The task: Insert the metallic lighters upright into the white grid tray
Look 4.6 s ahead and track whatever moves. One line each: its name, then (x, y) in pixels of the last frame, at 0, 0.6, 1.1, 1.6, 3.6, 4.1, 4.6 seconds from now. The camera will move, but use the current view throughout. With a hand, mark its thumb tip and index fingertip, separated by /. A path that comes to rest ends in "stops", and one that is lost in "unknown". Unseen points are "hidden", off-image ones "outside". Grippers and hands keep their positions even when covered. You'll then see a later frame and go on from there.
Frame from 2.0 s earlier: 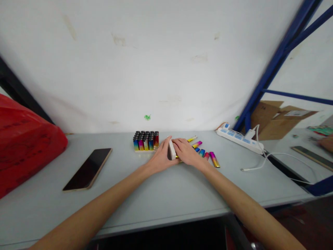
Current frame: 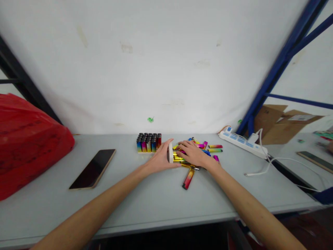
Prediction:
white grid tray: (171, 152) (173, 152) (171, 141) (178, 130) (180, 137) stops
white grid tray: (148, 152) (148, 152) (148, 152) (148, 152) (152, 147) (157, 148) (157, 149)
bunch of metallic lighters: (193, 155) (198, 155) (197, 157) (202, 159) stops
bunch of metallic lighters: (149, 142) (149, 142) (149, 142) (149, 142) (162, 152) (166, 151) (167, 152)
left hand: (181, 166)/(174, 139) (180, 166)/(178, 140) (172, 147)/(173, 133) (180, 133)/(173, 121) (160, 161)/(155, 135) (163, 162)/(159, 138) (163, 164)/(158, 137)
right hand: (177, 153)/(176, 151) (175, 160)/(173, 154) (183, 144)/(181, 141) (187, 145)/(189, 148) (150, 134)/(156, 131) (161, 141)/(163, 141) (168, 141)/(167, 143)

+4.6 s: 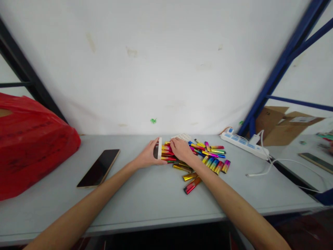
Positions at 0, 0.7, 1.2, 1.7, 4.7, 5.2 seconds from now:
white grid tray: (160, 149) (156, 149) (156, 151) (153, 149) (153, 143) (153, 143)
left hand: (166, 163)/(161, 137) (163, 164)/(159, 136) (163, 165)/(161, 139) (161, 162)/(157, 138) (91, 181)/(72, 188) (95, 185)/(76, 186)
right hand: (171, 141)/(170, 143) (171, 147)/(167, 144) (164, 153)/(162, 147) (160, 158)/(161, 152) (206, 121)/(199, 117) (193, 129)/(187, 127)

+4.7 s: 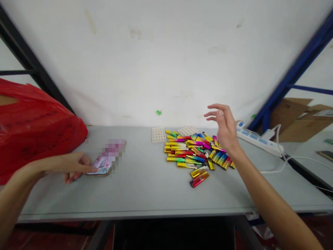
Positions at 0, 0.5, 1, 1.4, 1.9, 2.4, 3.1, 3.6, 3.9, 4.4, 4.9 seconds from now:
left hand: (98, 170)/(82, 176) (103, 174)/(85, 174) (106, 165)/(94, 162) (104, 171)/(84, 174) (108, 162)/(92, 164) (114, 142)/(111, 146) (118, 147)/(107, 147) (115, 144)/(108, 145) (124, 151)/(115, 137) (122, 150)/(118, 137) (123, 150)/(115, 137)
right hand: (218, 112)/(210, 108) (202, 122)/(195, 119) (195, 130)/(189, 126) (195, 132)/(189, 128) (194, 132)/(189, 128) (195, 133)/(189, 129) (193, 136)/(189, 131) (192, 137)/(187, 132) (192, 137)/(187, 132) (193, 137)/(188, 132) (195, 137)/(191, 136)

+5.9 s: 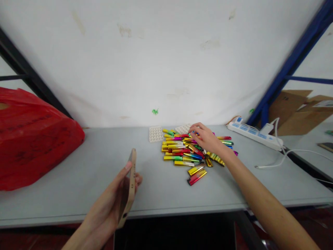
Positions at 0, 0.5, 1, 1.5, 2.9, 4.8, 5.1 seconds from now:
smartphone: (128, 188) (150, 176) (150, 180) (155, 185) (160, 209) (102, 154) (101, 154)
left hand: (133, 168)/(140, 170) (151, 201)/(149, 163) (152, 199)/(148, 163) (159, 201)/(158, 172) (161, 193)/(171, 183) (99, 149)/(96, 142) (114, 158)/(99, 143)
right hand: (192, 133)/(188, 133) (191, 135)/(187, 135) (189, 137)/(186, 137) (190, 137)/(187, 137) (187, 139)/(184, 139) (189, 137)/(186, 138) (189, 137)/(186, 137)

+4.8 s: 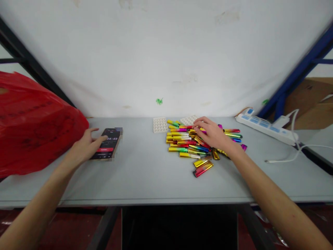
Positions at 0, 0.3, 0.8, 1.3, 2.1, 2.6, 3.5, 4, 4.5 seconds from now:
white grid tray: (189, 121) (189, 121) (186, 121) (187, 123) (183, 121) (171, 129) (172, 152) (175, 152) (178, 151)
white grid tray: (160, 125) (160, 125) (160, 125) (161, 122) (172, 120) (168, 118) (179, 118) stops
left hand: (103, 138)/(100, 131) (118, 148)/(103, 132) (135, 140)/(128, 127) (162, 128)/(160, 127) (169, 124)/(172, 123) (165, 117)/(167, 117) (163, 133)/(161, 133) (162, 162)/(163, 146) (169, 162)/(164, 149)
right hand: (196, 129)/(192, 130) (196, 128)/(192, 129) (187, 122)/(185, 119) (191, 125)/(189, 120) (189, 123)/(188, 117) (170, 134)/(167, 126) (163, 152)/(169, 148) (197, 141)/(202, 138) (194, 126)/(193, 127)

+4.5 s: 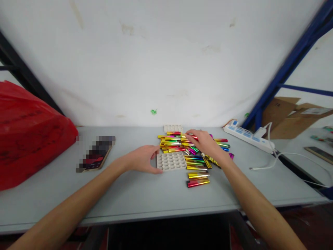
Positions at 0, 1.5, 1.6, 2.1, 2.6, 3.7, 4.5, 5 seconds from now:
red and gold metallic lighter: hidden (180, 142) (177, 144) (168, 147) (164, 150) stops
metallic lighter: hidden hidden hidden hidden hidden hidden (183, 137) (181, 143)
right hand: (186, 136)/(186, 137) (173, 140)/(177, 147) (171, 143)/(173, 148) (162, 148)/(167, 150) (161, 153)/(167, 151) (186, 136)/(183, 136) (179, 132)/(181, 140) (179, 138)/(185, 148)

